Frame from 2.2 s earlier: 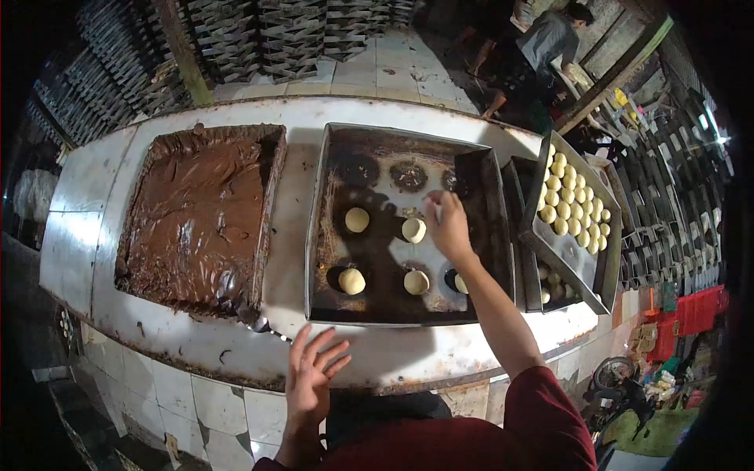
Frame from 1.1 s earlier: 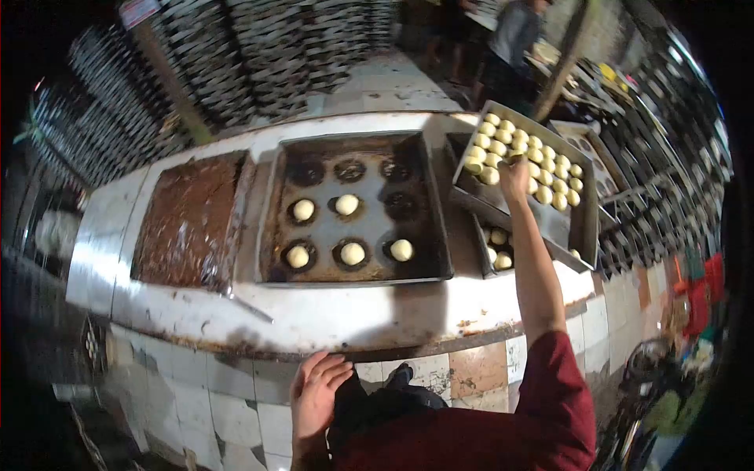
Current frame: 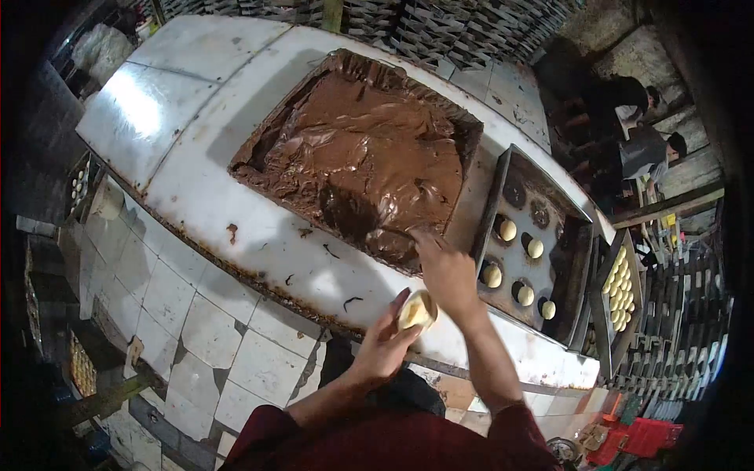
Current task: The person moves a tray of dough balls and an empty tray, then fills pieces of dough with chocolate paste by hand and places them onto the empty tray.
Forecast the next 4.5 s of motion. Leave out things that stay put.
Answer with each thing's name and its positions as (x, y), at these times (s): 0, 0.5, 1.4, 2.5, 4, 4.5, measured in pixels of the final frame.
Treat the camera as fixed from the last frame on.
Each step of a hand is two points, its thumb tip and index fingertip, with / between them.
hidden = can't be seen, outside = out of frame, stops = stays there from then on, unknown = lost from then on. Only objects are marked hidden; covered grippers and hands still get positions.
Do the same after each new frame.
metal spoon: (403, 234) (398, 267) (437, 301) stops
pale dough ball: (416, 312) (373, 263) (450, 353) (458, 421) (554, 390) (545, 347)
left hand: (415, 327)/(409, 294) (343, 261)/(367, 253) (438, 349)/(456, 331) (456, 441)/(474, 403) (560, 392)/(563, 380) (555, 333)/(555, 332)
right hand: (424, 253)/(422, 239) (415, 287)/(405, 266) (461, 370)/(468, 357) (454, 431)/(470, 424) (559, 392)/(565, 383) (553, 341)/(568, 338)

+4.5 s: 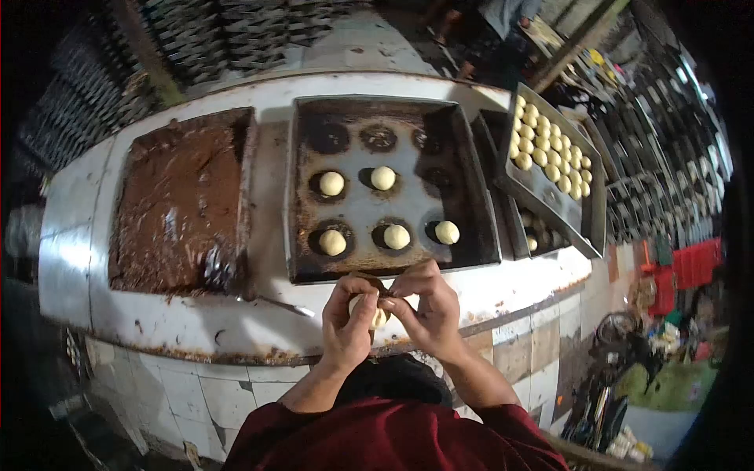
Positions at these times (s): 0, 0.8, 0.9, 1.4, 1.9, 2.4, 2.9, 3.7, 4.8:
metal spoon: (278, 304) (278, 304) (278, 304) (278, 304) (278, 304) (238, 298) (199, 283) (275, 298) (275, 298)
pale dough ball: (373, 313) (438, 181) stops
pale dough ball: (523, 161) (523, 161) (523, 161) (525, 159) (388, 361) (243, 335) (209, 331) (265, 347) (325, 363)
left hand: (370, 292)/(374, 289) (309, 307)/(327, 275) (324, 321)/(341, 283) (406, 371)/(417, 346) (380, 375)/(382, 352) (241, 354)/(236, 331) (180, 336)/(189, 322) (233, 356)/(225, 318) (312, 386)/(312, 371)
right hand: (384, 301)/(399, 289) (424, 187)/(446, 169) (425, 188)/(444, 171) (532, 152)/(536, 148) (390, 356)/(393, 348) (228, 307)/(223, 296) (192, 292)/(189, 283) (234, 334)/(238, 334) (337, 400)/(337, 397)

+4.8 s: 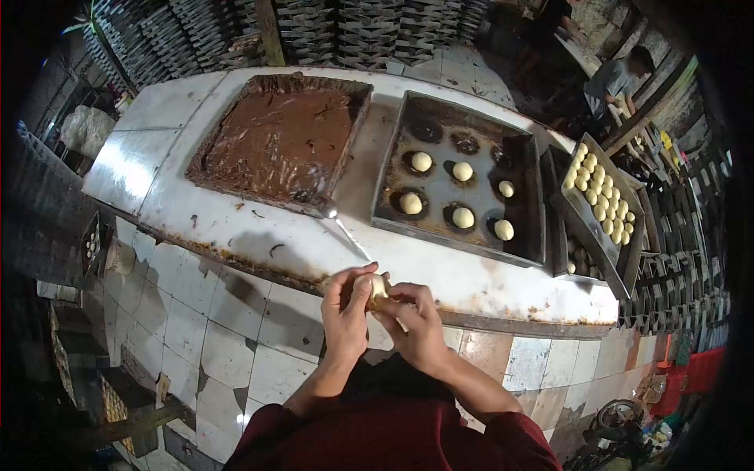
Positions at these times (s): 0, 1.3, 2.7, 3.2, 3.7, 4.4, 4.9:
metal spoon: (349, 234) (349, 234) (349, 234) (349, 234) (295, 179) (327, 215) (333, 217)
pale dough ball: (376, 290) (462, 256) (503, 155) stops
pale dough ball: (569, 183) (569, 183) (579, 169) (412, 313) (291, 237) (249, 184) (268, 186)
left hand: (369, 285)/(374, 272) (498, 251)/(498, 238) (442, 299)/(446, 281) (384, 315)/(393, 293) (297, 256)/(295, 235) (232, 193)/(245, 178) (267, 181)/(271, 170)
right hand: (386, 307)/(390, 299) (500, 284)/(509, 259) (571, 172)/(576, 173) (392, 262)/(391, 252) (290, 178)/(289, 172) (318, 217)/(306, 197) (328, 224)/(324, 199)

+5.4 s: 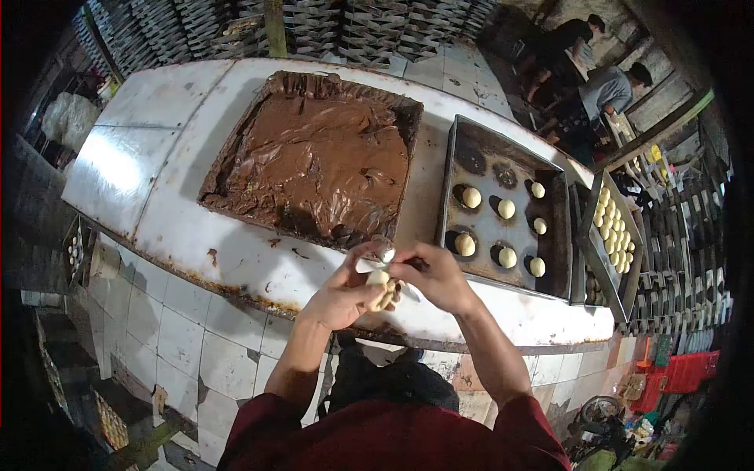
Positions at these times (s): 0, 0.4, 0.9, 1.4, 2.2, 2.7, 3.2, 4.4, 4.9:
pale dough ball: (382, 288) (418, 298) (472, 332) (428, 328) (439, 329) (496, 329) (490, 301) (472, 157) (472, 157)
left hand: (382, 291)/(383, 248) (443, 314)/(447, 288) (513, 333)/(507, 327) (455, 344)/(455, 337) (488, 353)/(489, 337) (551, 335)/(552, 326) (534, 303)/(535, 287) (450, 322)/(441, 302) (476, 392)/(461, 372)
right hand: (392, 275)/(392, 268) (448, 321)/(455, 307) (522, 368)/(541, 353) (467, 380)/(473, 373) (482, 371)/(494, 364) (554, 358)/(558, 348) (535, 332)/(553, 311) (595, 190)/(595, 188) (605, 240)/(610, 235)

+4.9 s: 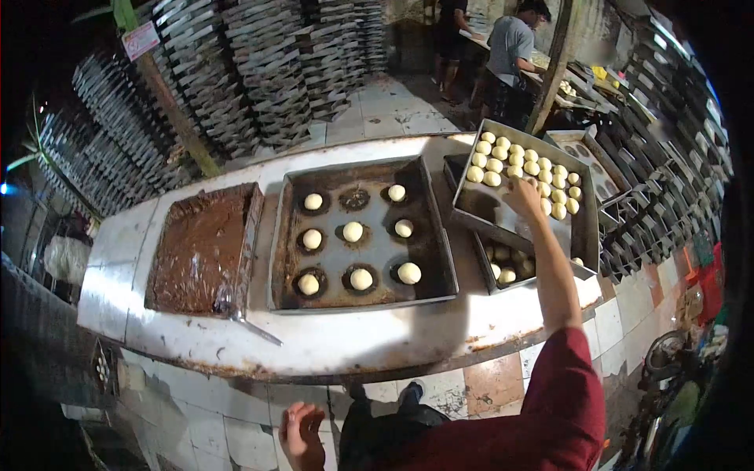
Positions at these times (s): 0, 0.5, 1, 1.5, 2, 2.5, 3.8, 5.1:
metal spoon: (258, 330) (258, 330) (225, 321) (209, 309) (253, 319) (257, 332) stops
pale dough ball: (514, 184) (265, 383) (216, 351) (190, 334) (173, 320) (219, 350) (213, 383) (347, 296)
left hand: (291, 415)/(299, 400) (293, 388)/(295, 372) (228, 361)/(226, 343) (190, 333)/(200, 327) (169, 326)/(174, 308) (219, 350)/(226, 328) (199, 386)/(200, 368) (326, 295)/(344, 285)
right hand: (503, 196)/(509, 186) (277, 389)/(272, 378) (214, 321)/(214, 314) (198, 309)/(198, 303) (248, 328)/(238, 315) (219, 357)/(216, 348) (218, 399)/(213, 390) (342, 307)/(343, 288)

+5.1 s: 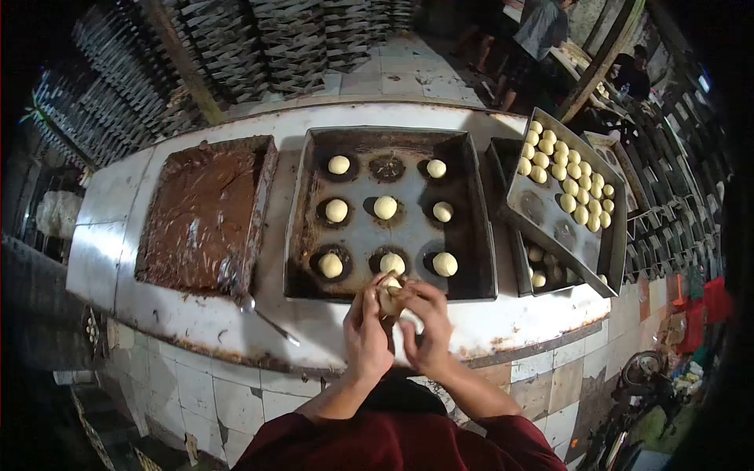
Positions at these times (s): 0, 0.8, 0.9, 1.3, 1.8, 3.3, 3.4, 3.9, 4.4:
pale dough ball: (390, 296) (385, 171) (391, 170) (391, 170) (391, 170) hidden hidden hidden hidden
empty metal baking tray: hidden (603, 140) (603, 140) (631, 182) (623, 167) (372, 200) stops
left hand: (370, 298)/(389, 284) (357, 287)/(377, 261) (382, 280)/(398, 258) (490, 314)/(472, 286) (552, 354)/(539, 343) (284, 248)/(257, 222) (284, 249)/(256, 222) (282, 240)/(259, 214) (296, 288)/(262, 279)
right hand: (392, 317)/(400, 298) (378, 173)/(388, 152) (421, 156)/(427, 131) (648, 212)/(645, 218) (630, 204)/(626, 202) (508, 295)/(532, 281) (555, 259)/(580, 248) (571, 259)/(585, 257) (526, 280)/(527, 278)

